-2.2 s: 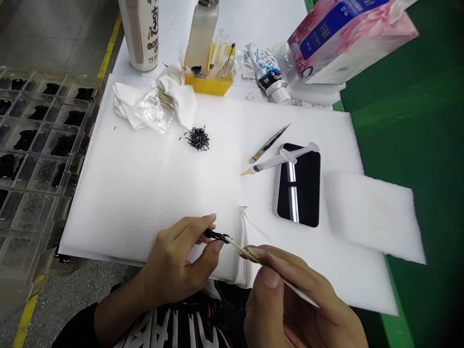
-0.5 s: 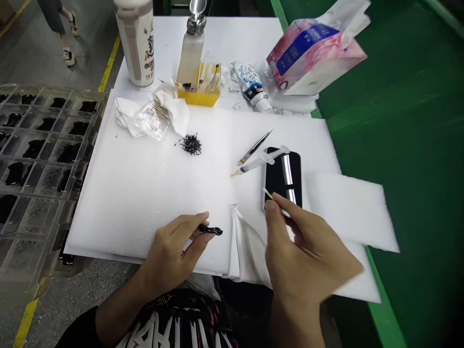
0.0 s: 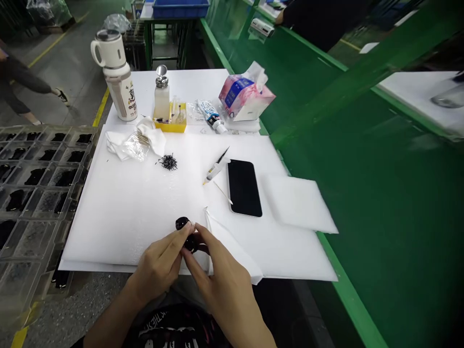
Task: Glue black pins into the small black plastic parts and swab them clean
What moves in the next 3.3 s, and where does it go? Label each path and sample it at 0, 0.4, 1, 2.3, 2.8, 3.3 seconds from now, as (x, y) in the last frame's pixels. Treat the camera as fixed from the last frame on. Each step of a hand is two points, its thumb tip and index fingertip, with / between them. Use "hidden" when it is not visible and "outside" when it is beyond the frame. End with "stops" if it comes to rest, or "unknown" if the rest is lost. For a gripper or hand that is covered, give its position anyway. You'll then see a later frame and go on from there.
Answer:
small black plastic part: (187, 234) (271, 230) hidden hidden hidden hidden
small black plastic part: hidden hidden hidden hidden (27, 222) (172, 237)
left hand: (177, 244)/(193, 223) (182, 252)/(199, 237) (180, 241)/(195, 226) (65, 185)/(53, 177) (29, 215)/(32, 202) (188, 241)/(185, 233)
right hand: (186, 246)/(190, 224) (267, 237)/(292, 219) (340, 241)/(345, 228) unknown

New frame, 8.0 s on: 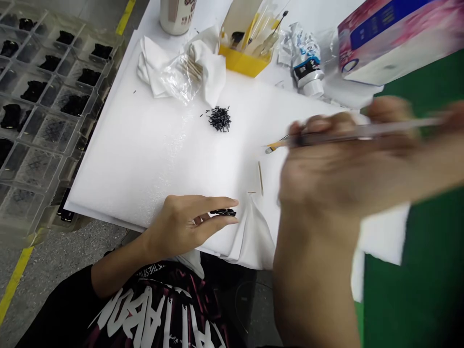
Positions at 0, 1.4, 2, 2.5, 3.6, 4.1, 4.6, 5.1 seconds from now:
small black plastic part: (223, 213) (204, 200) (213, 199) (218, 202) (230, 212) stops
clear syringe with orange tip: (348, 134) (288, 144) stops
left hand: (240, 220)/(239, 208) (219, 201)/(223, 193) (228, 201)/(227, 194) (232, 204)/(232, 198) unknown
right hand: (357, 107)/(324, 120) (228, 197)/(224, 207) (232, 209)/(228, 206) (229, 203)/(221, 203) (245, 237)/(240, 208) (247, 239)/(242, 209) unknown

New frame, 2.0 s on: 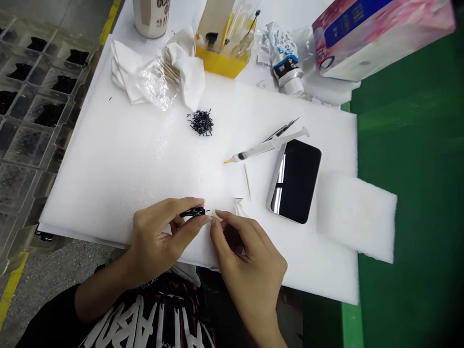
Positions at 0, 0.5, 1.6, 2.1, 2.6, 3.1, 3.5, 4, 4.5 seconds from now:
small black plastic part: (193, 212) (198, 215) (213, 223) (213, 225) (214, 224) (213, 228) (211, 230) stops
right hand: (216, 218)/(213, 214) (212, 213)/(206, 212) (231, 249)/(218, 223) (233, 251)/(220, 224) unknown

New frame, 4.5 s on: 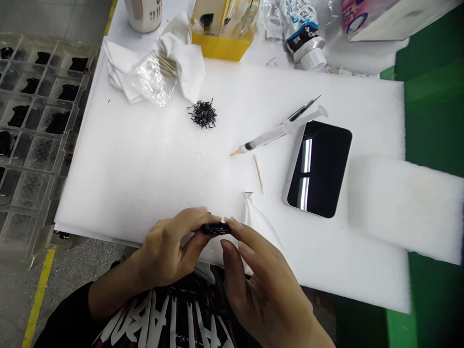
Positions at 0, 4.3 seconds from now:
small black plastic part: (215, 229) (209, 207)
clear syringe with orange tip: (278, 131) (345, 185)
left hand: (210, 233)/(219, 209) (247, 218)/(229, 204)

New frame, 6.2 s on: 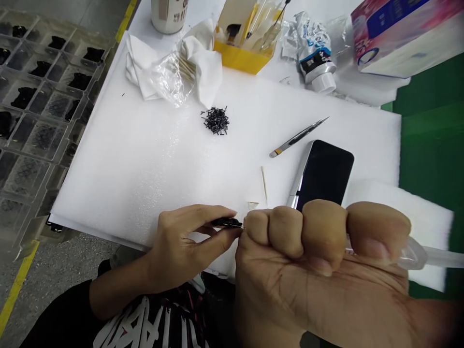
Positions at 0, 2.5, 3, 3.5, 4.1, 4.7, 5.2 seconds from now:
wooden cotton swab: (264, 185) (264, 185) (264, 185) (264, 185) (263, 182) (334, 263) (291, 277)
clear syringe with orange tip: hidden (360, 261) (308, 185) (279, 143) stops

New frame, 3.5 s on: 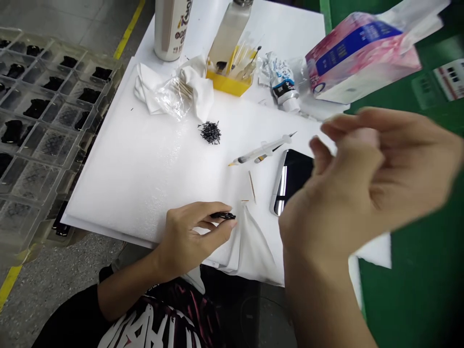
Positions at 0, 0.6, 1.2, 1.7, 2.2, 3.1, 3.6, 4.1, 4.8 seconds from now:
wooden cotton swab: (252, 187) (253, 184) (305, 235) (278, 250) (266, 255) (266, 251) (303, 268) (291, 222) (283, 187)
left hand: (234, 222)/(236, 215) (229, 222)/(234, 209) (236, 225)/(237, 209) (238, 223)/(246, 213) (234, 220)/(242, 214) (229, 220)/(236, 214) stops

